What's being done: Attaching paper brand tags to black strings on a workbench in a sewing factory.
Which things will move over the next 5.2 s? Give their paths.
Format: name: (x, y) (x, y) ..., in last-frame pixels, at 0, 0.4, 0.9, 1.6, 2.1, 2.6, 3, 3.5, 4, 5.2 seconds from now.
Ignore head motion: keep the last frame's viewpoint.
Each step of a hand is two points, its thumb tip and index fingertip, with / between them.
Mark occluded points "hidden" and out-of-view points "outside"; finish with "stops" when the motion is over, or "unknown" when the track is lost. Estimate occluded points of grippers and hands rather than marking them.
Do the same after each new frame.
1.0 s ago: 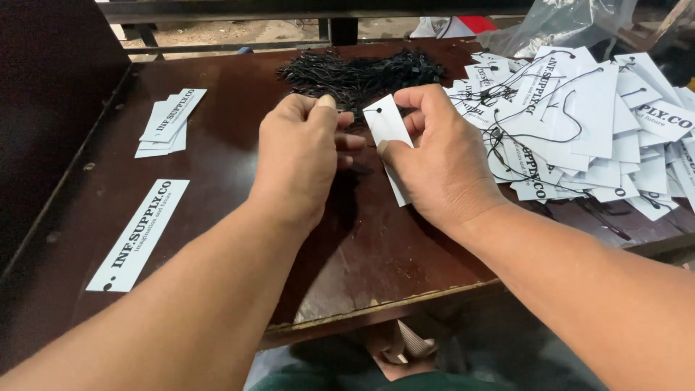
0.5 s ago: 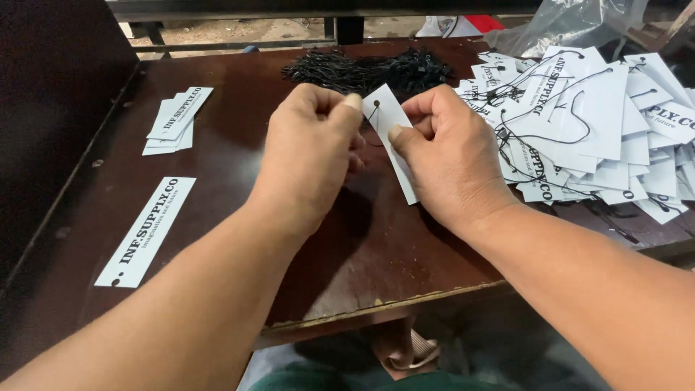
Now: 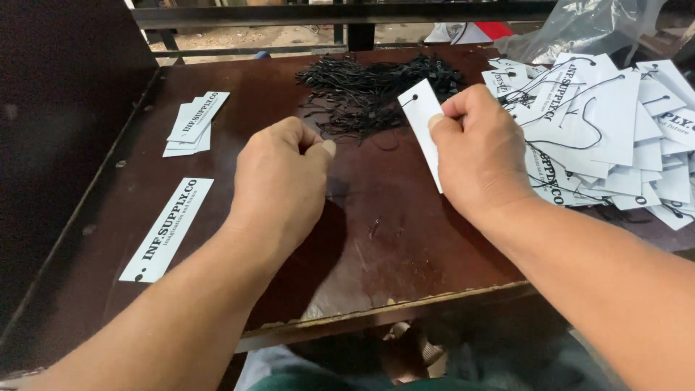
white paper tag with black string: (428, 130) (460, 98) (509, 75) hidden hidden hidden hidden hidden hidden hidden
left hand: (323, 144)/(319, 168) (337, 165)/(335, 163) (344, 163)/(355, 169) (340, 164)/(354, 173) (335, 165)/(353, 173) (395, 154)/(379, 148) (367, 134)/(361, 129) (368, 133)/(362, 126) (367, 131)/(364, 127) (386, 123)/(386, 124)
right hand: (444, 118)/(444, 123) (474, 91)/(474, 90) (520, 62)/(524, 52) (486, 91)/(466, 89) (435, 116)/(427, 121) (430, 119)/(426, 126) (430, 121)/(425, 125) (435, 122)/(428, 133) (432, 110)/(435, 120) (447, 127)/(432, 125)

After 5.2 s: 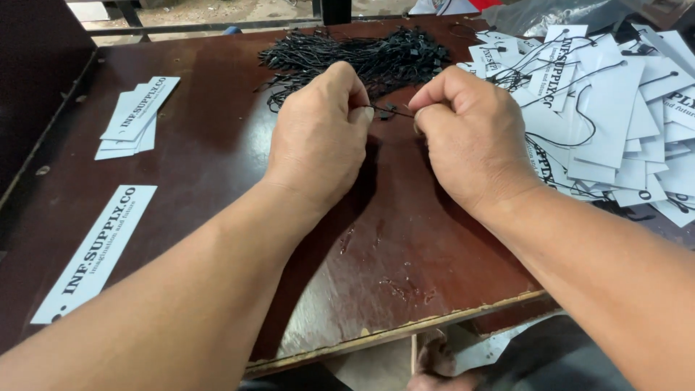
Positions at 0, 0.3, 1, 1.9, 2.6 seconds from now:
thin black string: (392, 111) (381, 122) (396, 104) (395, 100) (402, 93)
left hand: (358, 113)/(359, 114) (364, 126)/(369, 122) (365, 124)/(376, 122) (358, 113)/(370, 114) (338, 106)/(342, 120)
right hand: (429, 117)/(411, 114) (391, 133)/(384, 114) (424, 100)/(426, 121) (437, 89)/(432, 104) (465, 85)/(450, 91)

